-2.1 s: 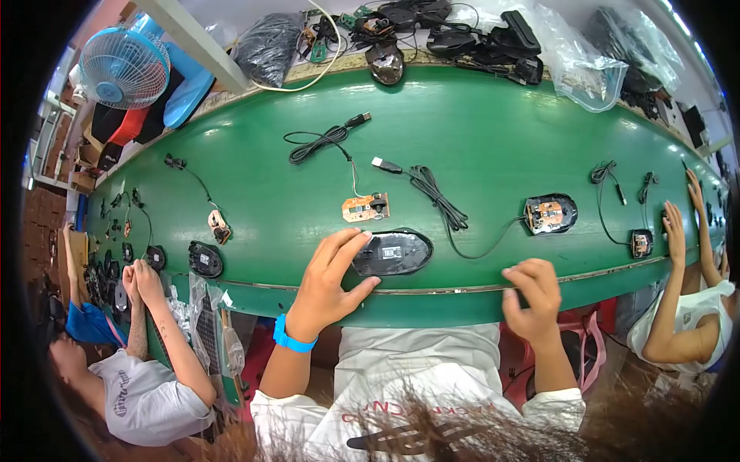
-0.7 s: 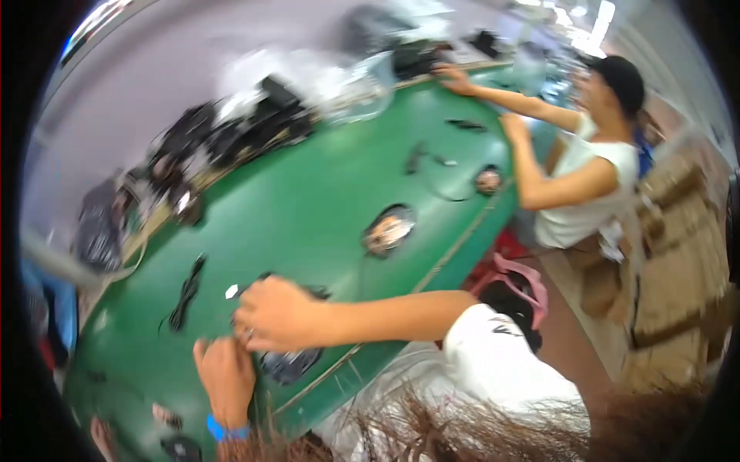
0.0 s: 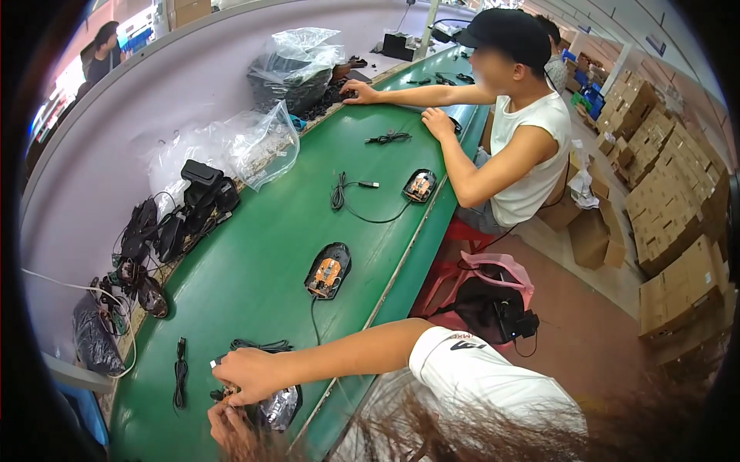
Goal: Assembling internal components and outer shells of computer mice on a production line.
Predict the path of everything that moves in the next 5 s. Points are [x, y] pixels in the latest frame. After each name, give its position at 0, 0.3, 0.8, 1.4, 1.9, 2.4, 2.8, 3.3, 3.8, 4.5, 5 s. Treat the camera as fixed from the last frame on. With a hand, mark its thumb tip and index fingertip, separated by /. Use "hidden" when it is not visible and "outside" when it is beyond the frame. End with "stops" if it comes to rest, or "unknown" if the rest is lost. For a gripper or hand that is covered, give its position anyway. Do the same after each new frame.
orange circuit board with USB cable: [228, 395] [225, 397] [220, 377] [234, 378] [236, 379] [237, 355] [243, 347] [274, 378] [277, 376] [288, 381] [291, 380]
left hand: [240, 412]/[231, 405] [240, 409]/[234, 401] [241, 407]/[234, 399] [246, 410]/[241, 406] [247, 412]/[242, 407] [246, 411]/[242, 407] [253, 403]/[248, 401] [281, 420]/[276, 417] [283, 411]/[280, 407] stops
right hand: [238, 403]/[232, 383] [234, 409]/[227, 395] [244, 385]/[228, 374] [262, 381]/[238, 372] [264, 386]/[250, 377] [264, 371]/[253, 360] [268, 353]/[258, 348] [298, 380]/[287, 377] [302, 382]/[291, 377] [310, 389]/[300, 382] [312, 389]/[302, 381]

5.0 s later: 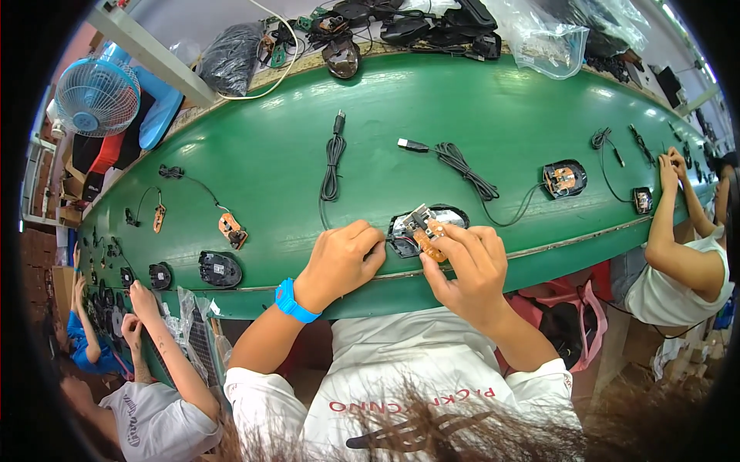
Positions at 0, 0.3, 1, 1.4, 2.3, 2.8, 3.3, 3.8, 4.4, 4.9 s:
black mouse bottom shell: [429, 231] [429, 231] [429, 231] [429, 231] [412, 233] [408, 235] [407, 232] [412, 234] [420, 231] [423, 220]
orange circuit board with USB cable: [424, 230] [421, 226] [425, 230] [415, 228] [401, 234] [395, 235] [394, 232] [405, 232] [414, 231] [418, 220]
left hand: [379, 244]/[379, 241] [377, 245]/[377, 242] [376, 244]/[376, 238] [384, 265]/[396, 245] [390, 277]/[404, 249] [375, 289]/[395, 260] [372, 290]/[395, 262] [383, 268]/[408, 246] [383, 263]/[413, 244] [389, 266]/[417, 244]
right hand: [430, 256]/[437, 241] [426, 251]/[433, 237] [444, 252]/[447, 238] [440, 247]/[438, 234] [434, 252]/[417, 240] [443, 252]/[416, 244] [443, 274]/[417, 245] [442, 273]/[415, 244] [456, 270]/[436, 244] [452, 268]/[437, 241]

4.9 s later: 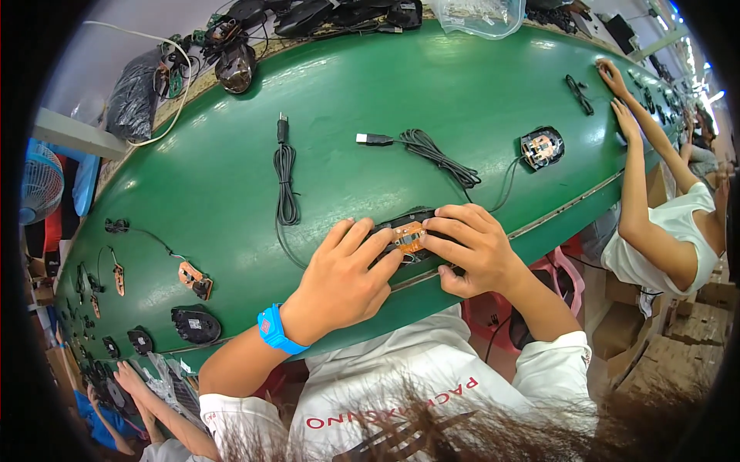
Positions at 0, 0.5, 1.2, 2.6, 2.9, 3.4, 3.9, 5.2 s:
black mouse bottom shell: [413, 234] [414, 234] [414, 232] [416, 195] stops
orange circuit board with USB cable: [408, 237] [411, 236] [413, 233] [401, 203] stops
orange circuit board with USB cable: [194, 280] [194, 280] [194, 280] [194, 280] [194, 280] [194, 280] [194, 280] [226, 278]
left hand: [377, 277]/[402, 248] [378, 276]/[403, 247] [390, 266]/[402, 245] [415, 322]/[422, 311] [433, 318]/[438, 308] [431, 324]/[436, 315] [268, 343]/[245, 325] [241, 272]/[227, 244]
right hand: [443, 262]/[424, 240] [443, 279]/[425, 254] [438, 263]/[431, 247] [451, 92]/[440, 51] [480, 24]/[482, 9] [471, 24]/[471, 11] [474, 18]/[476, 2] [369, 229]/[344, 211]

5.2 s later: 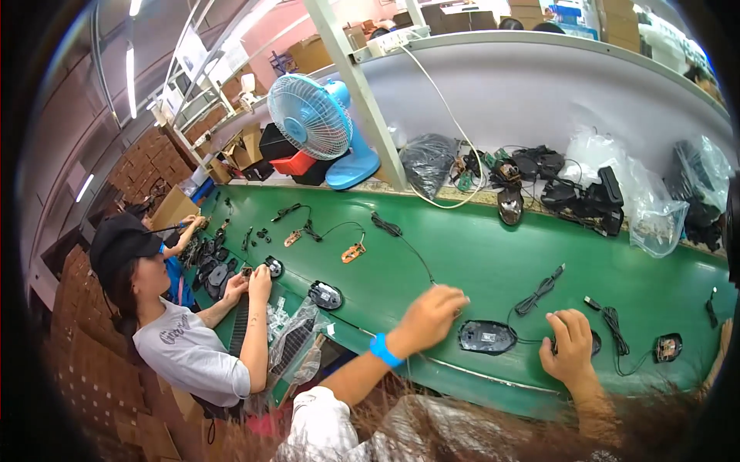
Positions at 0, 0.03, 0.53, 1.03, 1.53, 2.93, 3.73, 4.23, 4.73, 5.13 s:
orange circuit board with USB cable: [450, 313] [450, 313] [442, 308] [430, 294] [418, 279] [508, 319] [513, 325] stops
left hand: [452, 321]/[466, 298] [447, 313]/[463, 293] [428, 300]/[440, 295] [418, 305]/[418, 300] [406, 273]/[407, 276] [485, 343]/[494, 330] [476, 340]/[477, 335] [477, 345]/[477, 339] unknown
right hand: [548, 343]/[550, 320] [547, 344]/[548, 321] [545, 332]/[546, 306] [534, 322]/[539, 297] [529, 327]/[529, 314] [514, 336]/[522, 317] [531, 339]/[528, 331] stops

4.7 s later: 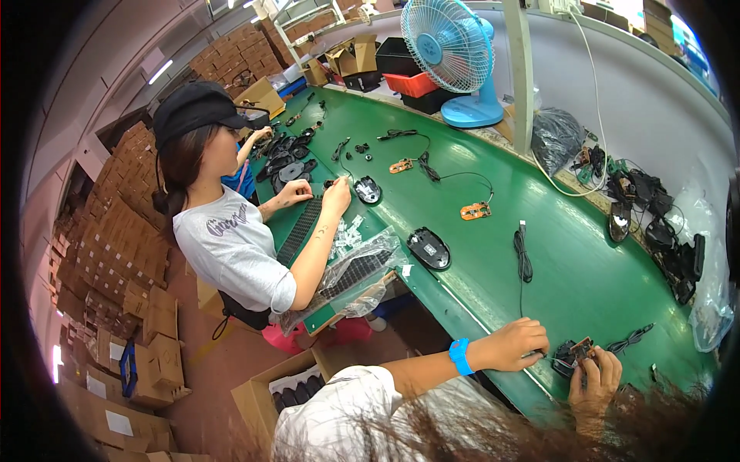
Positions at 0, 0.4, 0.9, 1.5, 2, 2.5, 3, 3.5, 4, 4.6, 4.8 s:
black mouse bottom shell: [567, 359] [567, 359] [567, 359] [567, 359] [567, 359] [567, 359] [567, 359] [595, 365] [591, 365] stops
orange circuit board with USB cable: [582, 349] [580, 349] [587, 342] [591, 341] [587, 351] [599, 366] [598, 367] [590, 378] [587, 371] [593, 372] [594, 372]
right hand: [582, 369]/[588, 364] [582, 368]/[587, 362] [584, 363]/[591, 355] [587, 361]/[595, 354] [581, 369]/[589, 360] [591, 382]/[599, 373] [590, 382]/[599, 373] [581, 394]/[591, 384] [578, 390]/[588, 379] [586, 391]/[593, 377] [587, 390]/[593, 376]

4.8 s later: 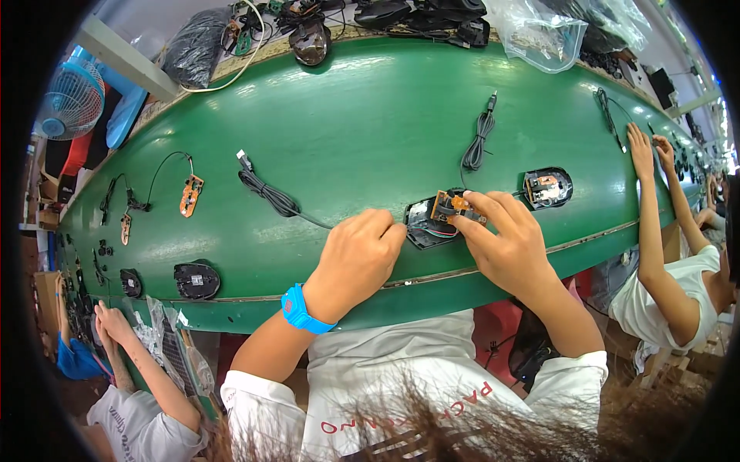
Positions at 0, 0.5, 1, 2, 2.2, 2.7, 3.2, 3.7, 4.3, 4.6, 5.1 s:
black mouse bottom shell: [438, 221] [438, 221] [438, 221] [442, 216] [444, 217] [441, 224] [444, 220] [454, 218] [460, 216] [464, 216] [467, 217]
orange circuit board with USB cable: [457, 209] [455, 211] [458, 212] [441, 219] [441, 222] [435, 228] [436, 226] [441, 225] [454, 221] stops
left hand: [392, 240]/[394, 236] [412, 260]/[426, 235] [416, 269]/[434, 236] [419, 274]/[433, 239] [418, 275]/[435, 239] [402, 283]/[428, 254] [398, 284]/[427, 254] [402, 285]/[432, 253] [413, 268]/[445, 240] [423, 262]/[447, 238] [426, 264]/[448, 240]
right hand: [470, 233]/[460, 216] [470, 235]/[459, 217] [473, 233]/[463, 217] [468, 232]/[450, 222] [468, 237]/[450, 223] [469, 247]/[446, 232] [465, 254]/[449, 232] [463, 261]/[452, 230] [469, 262]/[454, 230] [475, 260]/[458, 229] [495, 247]/[486, 218]

